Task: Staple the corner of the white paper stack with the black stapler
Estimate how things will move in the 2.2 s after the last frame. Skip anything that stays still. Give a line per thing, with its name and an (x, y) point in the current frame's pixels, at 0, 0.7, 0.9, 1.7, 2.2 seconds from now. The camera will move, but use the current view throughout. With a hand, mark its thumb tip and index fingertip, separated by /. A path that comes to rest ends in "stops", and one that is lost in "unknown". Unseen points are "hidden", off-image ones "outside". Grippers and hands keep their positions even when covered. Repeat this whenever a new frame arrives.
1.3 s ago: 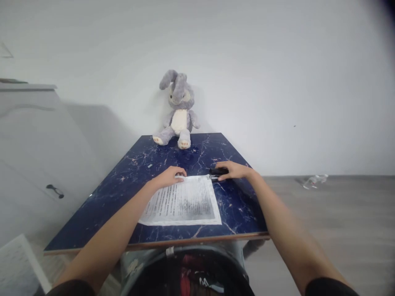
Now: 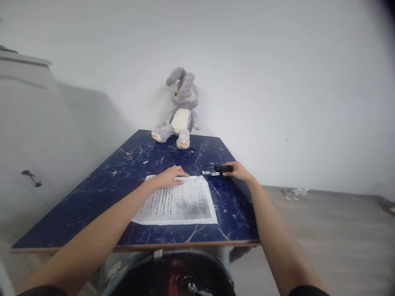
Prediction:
black stapler: (219, 170) (193, 170) (191, 171) (199, 177) (197, 178)
small strip of staples: (146, 162) (146, 162) (146, 162) (164, 161) (177, 160)
left hand: (181, 182)/(187, 179) (181, 167)/(181, 167) (180, 167)/(182, 167) (147, 163)/(146, 160) (178, 161)/(180, 157)
right hand: (219, 174)/(218, 170) (201, 172)/(191, 171) (199, 173)/(189, 170) (199, 182)/(199, 177) (198, 183)/(199, 179)

